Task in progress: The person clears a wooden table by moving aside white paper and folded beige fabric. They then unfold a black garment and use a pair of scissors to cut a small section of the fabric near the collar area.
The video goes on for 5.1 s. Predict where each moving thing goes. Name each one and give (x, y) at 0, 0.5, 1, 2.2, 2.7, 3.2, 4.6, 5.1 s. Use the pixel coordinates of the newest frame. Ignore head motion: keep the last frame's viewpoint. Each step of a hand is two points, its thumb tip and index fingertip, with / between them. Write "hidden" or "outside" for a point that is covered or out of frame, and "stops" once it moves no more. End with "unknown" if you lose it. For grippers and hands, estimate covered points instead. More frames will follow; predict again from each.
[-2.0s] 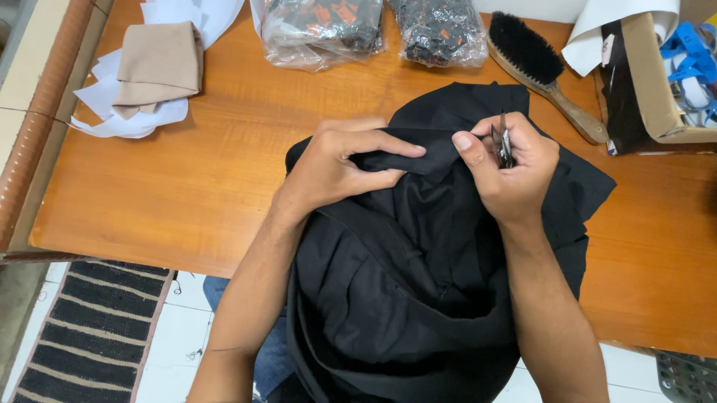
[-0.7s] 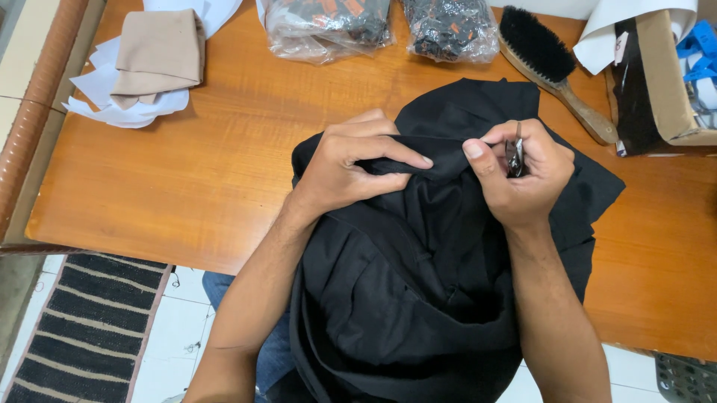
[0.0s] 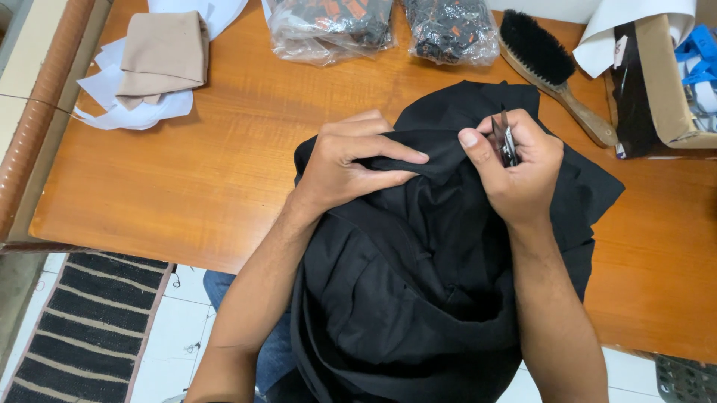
small black thread scissors: (507, 144) (531, 142) (487, 177) (470, 191) (451, 190) (450, 189) (484, 172) (474, 175)
left hand: (419, 168)/(422, 158) (412, 166)/(414, 153) (415, 173)/(418, 157) (414, 180)/(417, 172) (411, 181)/(413, 176) (409, 180)/(414, 176) (419, 186)/(414, 169) (417, 177)/(416, 166)
right hand: (471, 126)/(481, 135) (476, 132)/(495, 121) (436, 159)/(441, 158) (444, 194)/(443, 167) (425, 193)/(432, 173) (425, 194)/(429, 175) (444, 173)/(462, 144) (427, 187)/(439, 154)

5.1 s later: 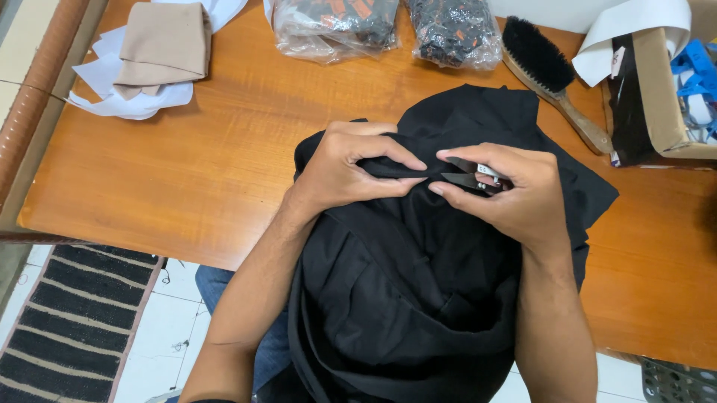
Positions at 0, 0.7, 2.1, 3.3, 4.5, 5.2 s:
black garment: (420, 252) (423, 251) (420, 251) (419, 252) (432, 259) (440, 262)
small black thread scissors: (478, 178) (481, 182) (463, 189) (460, 188) (547, 142) (551, 144)
left hand: (422, 178)/(423, 167) (423, 173)/(427, 168) (421, 177)/(427, 164) (420, 178)/(425, 165) (448, 174)/(463, 112) (496, 103)/(464, 154)
right hand: (432, 188)/(445, 156) (432, 169)/(444, 166) (438, 190)/(448, 174) (438, 187)/(447, 177) (490, 145)/(505, 135) (494, 147)/(505, 138)

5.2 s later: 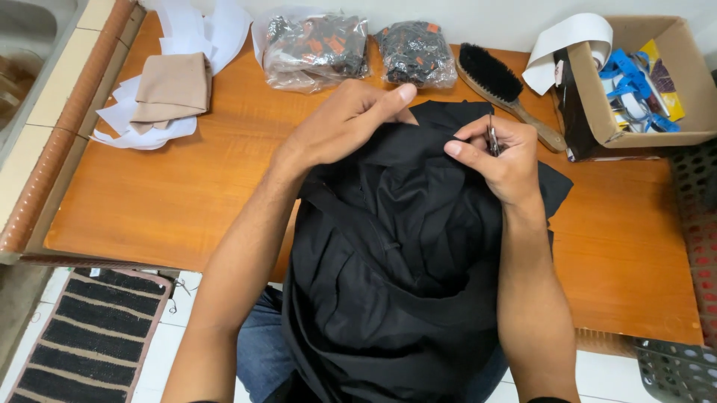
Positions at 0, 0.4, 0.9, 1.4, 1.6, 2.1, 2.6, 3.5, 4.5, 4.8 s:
black garment: (407, 241) (406, 242) (406, 239) (417, 244) (423, 244) (399, 254) (394, 235) (388, 211) stops
small black thread scissors: (493, 137) (520, 123) (519, 122) (507, 118) (492, 91) (460, 109) (472, 113) (450, 131) (432, 172) (434, 173)
left hand: (422, 99)/(409, 142) (335, 167)/(334, 151) (328, 145)/(328, 134) (429, 210)/(414, 207) (403, 182)/(387, 188) (384, 192)/(363, 189) (405, 181)/(415, 139) (393, 159)/(398, 144) (393, 168)/(398, 144) (390, 167)/(397, 145)
right hand: (447, 144)/(456, 136) (476, 121)/(482, 123) (476, 120)/(484, 123) (464, 118)/(471, 121) (451, 96)/(462, 110) (424, 135)/(463, 121) (421, 150)/(469, 134) (455, 122)/(471, 106) (410, 174)/(425, 158) (413, 176)/(427, 159)

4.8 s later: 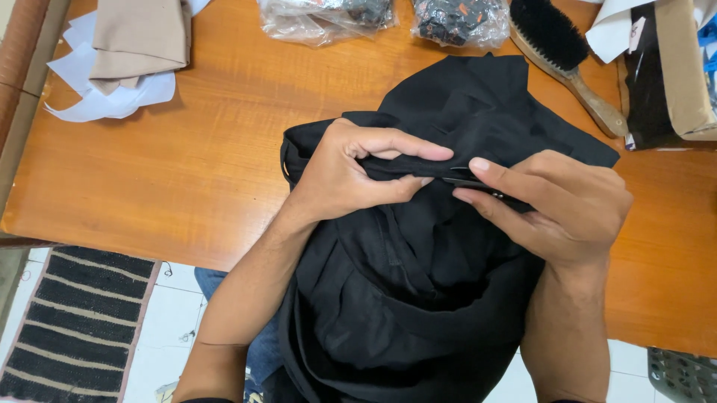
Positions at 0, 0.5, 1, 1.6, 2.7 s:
small black thread scissors: (487, 186) (480, 187) (478, 187) (474, 187) (469, 185)
right hand: (456, 185)/(481, 167) (451, 186)/(470, 169) (451, 186)/(468, 169) (447, 183)/(466, 172) (451, 181)/(465, 179)

